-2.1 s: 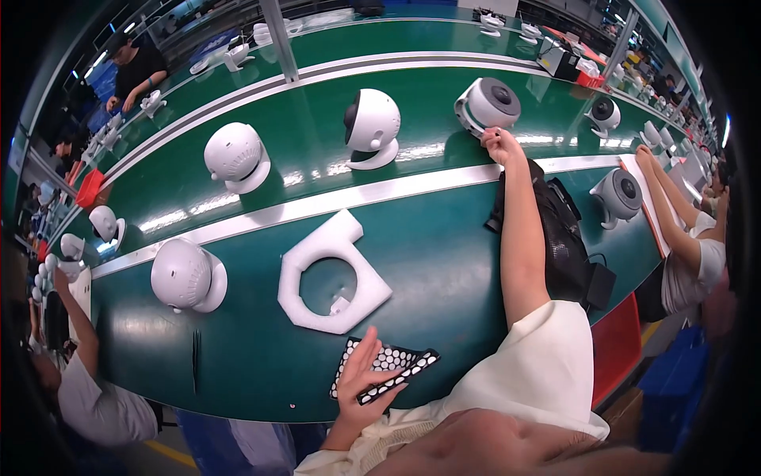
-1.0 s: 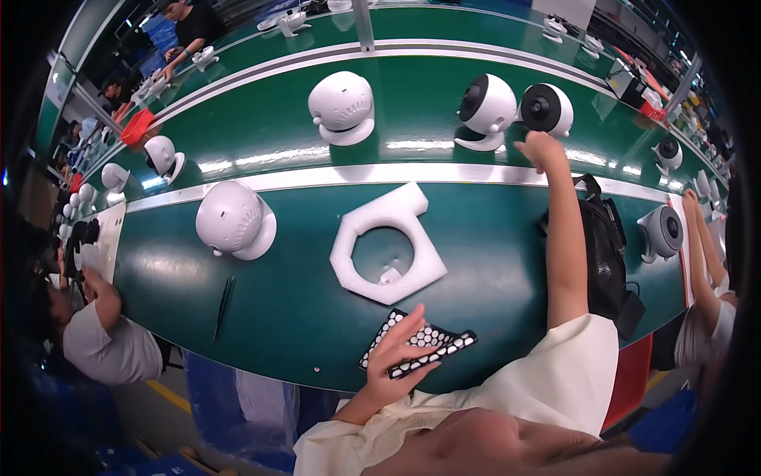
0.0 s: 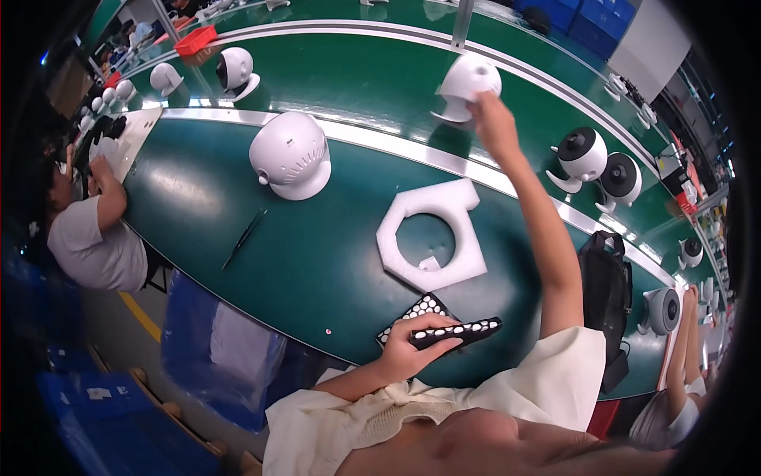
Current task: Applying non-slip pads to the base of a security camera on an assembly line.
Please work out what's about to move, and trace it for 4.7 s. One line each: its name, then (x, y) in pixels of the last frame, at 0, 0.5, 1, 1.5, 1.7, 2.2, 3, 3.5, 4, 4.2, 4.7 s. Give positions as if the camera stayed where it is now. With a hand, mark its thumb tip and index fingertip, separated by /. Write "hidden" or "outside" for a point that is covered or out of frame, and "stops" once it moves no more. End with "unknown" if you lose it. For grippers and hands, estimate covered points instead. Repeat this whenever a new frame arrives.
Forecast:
white security camera: (470, 87) (441, 213) (451, 232) (435, 230) stops
white security camera: (661, 311) (661, 311) (661, 311) (659, 302) (658, 299) (663, 279) (538, 150) (354, 134) (317, 135) (318, 151) (318, 151)
black sheet of non-slip pads: (449, 330) (432, 329) (422, 331) (430, 335) (425, 334) (432, 334) (452, 335) (452, 331) (454, 325) (450, 326) (443, 322)
left hand: (454, 341)/(453, 327) (432, 341)/(425, 329) (419, 340)/(405, 319) (428, 343)/(417, 328) (425, 342)/(413, 329) (433, 343)/(418, 330) (459, 348)/(460, 333) (460, 343)/(457, 329) (461, 339)/(460, 323) (455, 335)/(452, 324) (438, 333)/(434, 302)
right hand: (474, 107)/(474, 103) (451, 205)/(437, 200) (463, 260)/(475, 268) (649, 304)/(679, 291) (648, 300)/(678, 292) (685, 293)/(674, 276) (546, 190)/(554, 108) (372, 164)/(346, 97) (329, 127)/(322, 87) (362, 86)/(347, 78) (627, 228)/(595, 221)

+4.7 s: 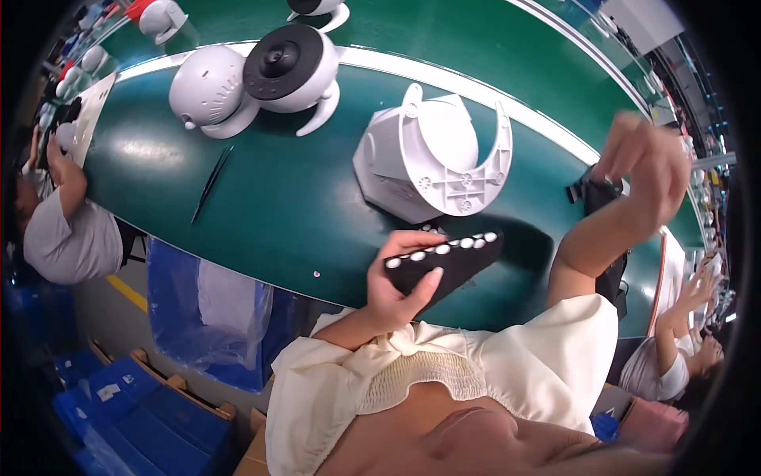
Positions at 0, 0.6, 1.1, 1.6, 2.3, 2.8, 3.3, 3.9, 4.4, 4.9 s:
black sheet of non-slip pads: (444, 262) (429, 264) (427, 264) (428, 263) (436, 262) (432, 258) (414, 267) (409, 268) (400, 274) (411, 263)
round black pad: hidden hidden hidden hidden (400, 120) (392, 114) (383, 113) stops
round black pad: hidden hidden hidden hidden (397, 81) (385, 76) (500, 126) (499, 124) (492, 120) (484, 115)
left hand: (438, 275)/(432, 239) (421, 269)/(411, 260) (431, 267)/(421, 257) (408, 259)/(400, 256) (416, 266)/(407, 259) (416, 260)/(406, 256) (396, 266)/(383, 260) (388, 263)/(375, 259) (371, 271)/(358, 253) (422, 276)/(412, 260)
right hand: (660, 177)/(620, 160) (452, 263)/(451, 245) (468, 269)/(442, 245) (447, 179)/(453, 157) (409, 114)/(402, 78) (430, 133)/(404, 80) (504, 127)/(500, 128) (501, 129)/(499, 124) (467, 173)/(480, 150) (447, 276)/(433, 252)

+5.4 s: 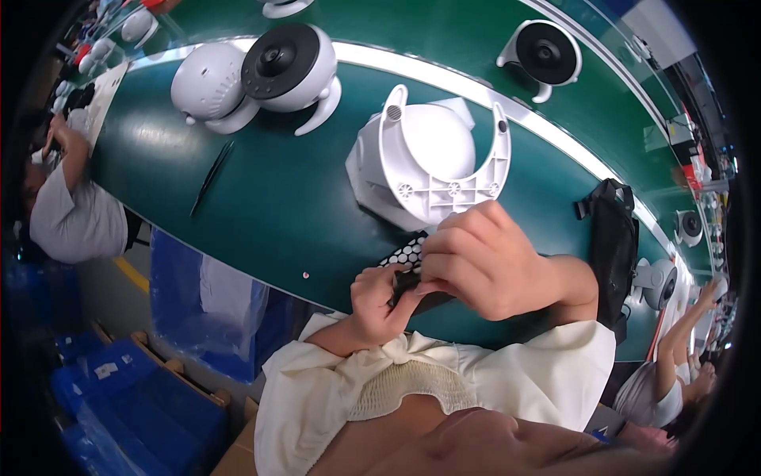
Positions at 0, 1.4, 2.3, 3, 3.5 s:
black sheet of non-slip pads: (409, 274) (431, 269) (455, 269) (444, 262) (448, 260)
left hand: (424, 285)/(415, 282) (434, 269)/(431, 242) (440, 282)/(435, 240) (441, 268)/(410, 204) (439, 270)/(417, 210)
right hand: (431, 283)/(432, 266) (456, 276)/(457, 249) (468, 239)/(495, 188) (426, 186)/(428, 147) (419, 189)/(424, 165)

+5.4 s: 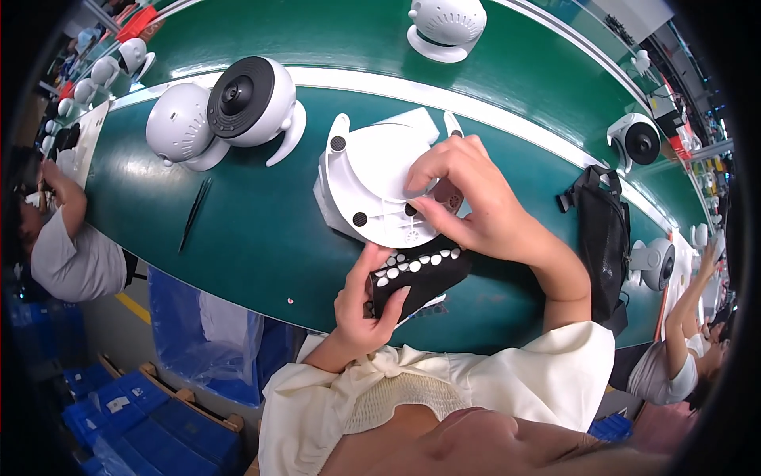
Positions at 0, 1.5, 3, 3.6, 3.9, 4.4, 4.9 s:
white security camera: (386, 173) (386, 173) (386, 173) (386, 173) (376, 161) (509, 42) (562, 63)
black sheet of non-slip pads: (419, 276) (394, 287) (419, 294) (414, 292) (421, 295) (428, 304) (429, 300)
round black pad: (338, 143) (338, 143) (338, 143) (338, 143) (314, 134) hidden hidden
round black pad: (457, 134) (457, 134) (457, 134) (457, 134) (441, 123) hidden hidden
left hand: (403, 286)/(373, 239) (407, 294)/(397, 283) (414, 311)/(416, 288) (404, 310)/(404, 287) (407, 311)/(406, 290) (422, 325)/(417, 306) (425, 320)/(423, 301)
right hand: (421, 209)/(426, 186) (429, 285)/(419, 280) (459, 188)/(459, 187) (440, 190)/(466, 187) (426, 180)/(407, 181) (472, 82)/(474, 76) (477, 89)/(480, 78)

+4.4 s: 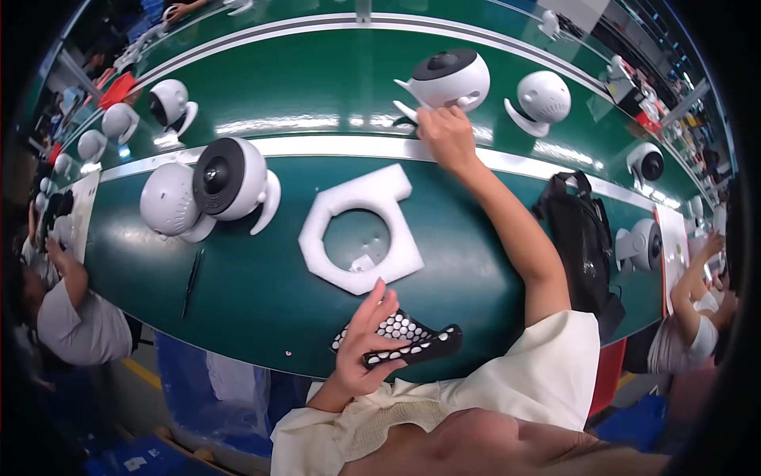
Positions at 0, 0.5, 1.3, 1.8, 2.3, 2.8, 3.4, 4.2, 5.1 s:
white security camera: (448, 82) (498, 90) stops
white security camera: (542, 99) (542, 99) (577, 117) (468, 139) (365, 228) (363, 228) (368, 231) stops
black sheet of non-slip pads: (410, 342) (411, 338) (405, 338) (392, 326) (387, 322) (379, 328) (364, 338) (368, 337) (383, 325)
left hand: (408, 361)/(400, 345) (411, 356)/(406, 340) (411, 346)/(411, 333) (382, 334)/(376, 317) (379, 325)/(373, 310) (360, 327)/(353, 311) (348, 349)/(334, 334) (374, 335)/(365, 325) (388, 332)/(374, 318)
right hand: (426, 125)/(426, 120) (433, 130)/(435, 118) (563, 101)/(595, 95) (511, 99)/(462, 94) (416, 182)/(409, 181) (395, 213)/(402, 224) (421, 289)/(431, 223) (412, 318)/(394, 311) (328, 233)/(314, 202)

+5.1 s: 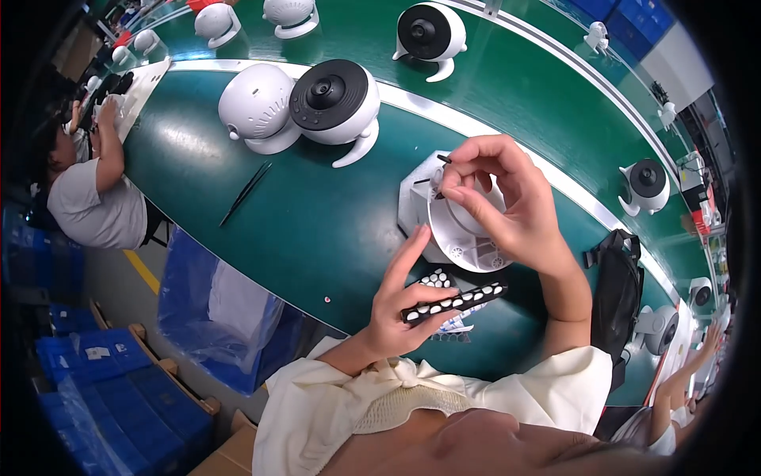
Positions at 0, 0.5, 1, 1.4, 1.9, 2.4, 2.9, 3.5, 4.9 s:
black sheet of non-slip pads: (454, 303) (450, 299) (453, 298) (453, 299) (448, 298) (447, 298) (445, 296) (447, 296) (435, 301)
left hand: (453, 312)/(450, 293) (454, 308)/(450, 287) (456, 307)/(452, 286) (456, 308)/(452, 288) (453, 304)/(449, 282) (448, 302)/(442, 283) (446, 300)/(442, 283) (447, 300)/(442, 278) (427, 297)/(426, 277)
right hand: (458, 194)/(460, 158) (448, 200)/(443, 168) (460, 195)/(463, 131) (454, 196)/(454, 139) (452, 219)/(434, 180) (553, 183)/(557, 174) (539, 178)/(537, 176) (534, 189)/(538, 179) (523, 173)/(524, 181)

